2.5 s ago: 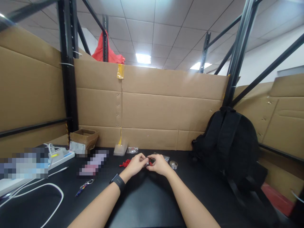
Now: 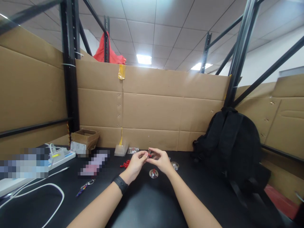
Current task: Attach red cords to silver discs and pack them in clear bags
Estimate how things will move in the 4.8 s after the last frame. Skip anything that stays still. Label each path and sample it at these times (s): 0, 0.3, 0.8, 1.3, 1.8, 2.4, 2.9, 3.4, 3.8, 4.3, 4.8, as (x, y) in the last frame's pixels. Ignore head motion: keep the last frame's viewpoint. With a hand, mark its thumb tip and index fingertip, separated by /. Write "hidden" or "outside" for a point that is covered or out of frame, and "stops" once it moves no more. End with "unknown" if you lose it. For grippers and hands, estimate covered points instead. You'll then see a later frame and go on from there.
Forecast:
silver disc: (151, 155) (151, 154) (172, 164) (174, 164) stops
silver disc: (153, 174) (153, 174) (153, 174) (153, 174) (155, 173) (156, 175) (155, 168) (153, 160) (152, 156) (158, 173) hidden
short red cord: (149, 154) (149, 153) (132, 156) (131, 162) hidden hidden hidden hidden hidden hidden hidden
short red cord: (154, 172) (154, 172) (154, 172) (154, 172) (154, 170) (155, 172) (154, 165) (151, 159) hidden hidden hidden
left hand: (149, 154)/(149, 154) (149, 154)/(148, 155) (132, 159)/(133, 158) (131, 162)/(131, 163) (154, 175)/(157, 172) (156, 175)/(156, 173) (155, 166)/(155, 166) (152, 160)/(152, 160) (147, 151)/(148, 150) (154, 165)/(152, 161) (163, 189)/(169, 177)
right hand: (147, 160)/(148, 149) (148, 160)/(149, 149) (172, 170)/(171, 164) (175, 169)/(174, 163) (173, 167)/(172, 162) (172, 165)/(172, 162) (160, 165)/(158, 156) (151, 169)/(148, 154) (151, 161)/(149, 151) (149, 160)/(149, 158) (160, 157)/(158, 157)

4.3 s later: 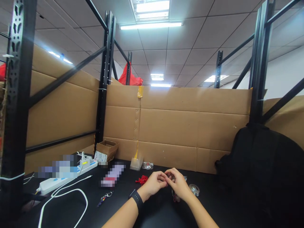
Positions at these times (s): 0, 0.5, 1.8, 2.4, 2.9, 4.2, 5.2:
silver disc: (175, 196) hidden (171, 179) (173, 181) (193, 183) (194, 190) hidden
clear plastic bag: (177, 179) (177, 179) (177, 179) (177, 179) (177, 179) (177, 179) (169, 172)
short red cord: hidden hidden (167, 177) (168, 179) (144, 177) hidden hidden
left hand: (171, 186)/(167, 180) (182, 218)/(188, 204) (163, 178)/(164, 177) (167, 181)/(170, 181) (142, 177)/(144, 178) (146, 177)/(146, 174) (156, 178)/(157, 168)
right hand: (165, 178)/(164, 176) (176, 177)/(174, 176) (166, 189)/(165, 174) (171, 189)/(169, 179) (196, 190)/(195, 182) (196, 197)/(193, 188) (175, 174)/(175, 176)

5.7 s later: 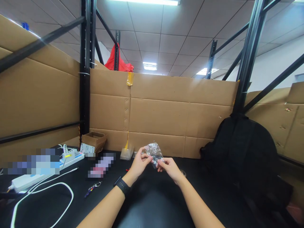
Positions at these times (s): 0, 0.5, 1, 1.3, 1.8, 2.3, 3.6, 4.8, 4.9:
clear plastic bag: (153, 154) (153, 155) (155, 156) (156, 157) (155, 159) (154, 158) (156, 159) (129, 138) (124, 139)
left hand: (153, 157)/(148, 149) (151, 157)/(150, 158) (154, 165)/(154, 152) (154, 165)/(154, 151) (155, 169)/(156, 153) (154, 169)/(152, 146) (154, 162)/(149, 149) (125, 142)/(124, 139) (121, 142)/(122, 141)
right hand: (158, 160)/(157, 167) (159, 162)/(164, 159) (158, 163)/(157, 155) (158, 166)/(158, 152) (157, 167)/(156, 157) (156, 170)/(158, 149) (160, 164)/(163, 147) (165, 157)/(167, 148) (164, 158)/(166, 149)

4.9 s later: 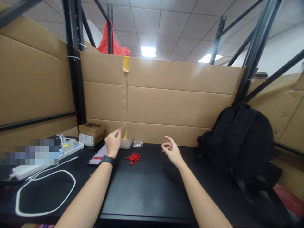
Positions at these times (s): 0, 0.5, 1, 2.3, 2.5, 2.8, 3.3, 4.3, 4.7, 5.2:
clear plastic bag: (123, 129) (129, 142) (130, 139) hidden hidden hidden hidden hidden hidden hidden
clear plastic bag: (138, 144) (138, 144) (138, 144) (154, 158) (154, 157) (151, 155) (154, 157) (153, 155) (152, 154) (153, 148)
left hand: (120, 132)/(120, 130) (127, 147)/(130, 145) (130, 144)/(132, 135) (157, 155)/(155, 161) (152, 149)/(151, 154) (149, 146)/(151, 151) (151, 158)/(155, 149) (146, 154)/(152, 149) (148, 151)/(151, 147) (149, 144)/(148, 140)
right hand: (163, 147)/(165, 138) (162, 148)/(163, 139) (163, 149)/(162, 141) (160, 156)/(159, 156) (163, 157)/(161, 158) (159, 159)/(157, 158) (159, 161)/(157, 156) (160, 167)/(160, 162) (157, 167)/(156, 159) (153, 164)/(155, 159)

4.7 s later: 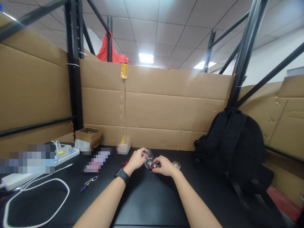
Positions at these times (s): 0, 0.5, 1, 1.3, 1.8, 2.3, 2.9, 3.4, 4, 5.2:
clear plastic bag: (149, 160) (149, 153) (154, 146) (153, 151) (153, 150) (154, 151) (154, 149) (154, 150) (153, 153) (125, 146)
left hand: (145, 156)/(149, 152) (146, 149)/(145, 145) (153, 153)/(147, 147) (150, 150)/(149, 143) (152, 151)/(153, 149) (153, 156)/(151, 139) (152, 154)/(153, 147) (151, 154)/(151, 144) (150, 154)/(152, 148) (121, 153)/(126, 150)
right hand: (154, 172)/(154, 164) (151, 170)/(152, 164) (153, 153)/(151, 153) (155, 153)/(155, 150) (158, 151)/(160, 150) (158, 157)/(162, 138) (158, 153)/(159, 149) (156, 156)/(156, 145) (158, 152)/(164, 150) (156, 153)/(158, 150)

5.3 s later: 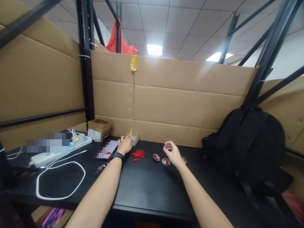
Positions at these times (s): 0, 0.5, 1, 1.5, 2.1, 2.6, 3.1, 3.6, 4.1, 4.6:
silver disc: (156, 157) (156, 156) (162, 151) (162, 149) (175, 151) (180, 157) (182, 161) hidden hidden hidden
silver disc: (166, 161) (166, 161) (166, 161) (166, 161) (166, 161) (166, 161) (166, 163) (165, 160) (167, 162) (162, 151)
left hand: (129, 145)/(134, 142) (129, 142)/(133, 136) (159, 151)/(160, 151) (160, 151)/(157, 148) (142, 150)/(142, 147) (151, 148)/(151, 147) (168, 168)/(170, 162) (150, 150)/(153, 145) (154, 156)/(159, 154) (161, 152)/(162, 151)
right hand: (163, 148)/(165, 145) (157, 163)/(155, 152) (160, 155)/(158, 144) (158, 154)/(161, 143) (173, 154)/(173, 149) (179, 161)/(177, 154) (179, 158)/(177, 151) (165, 164)/(163, 160) (169, 160)/(168, 161) (161, 151)/(162, 153)

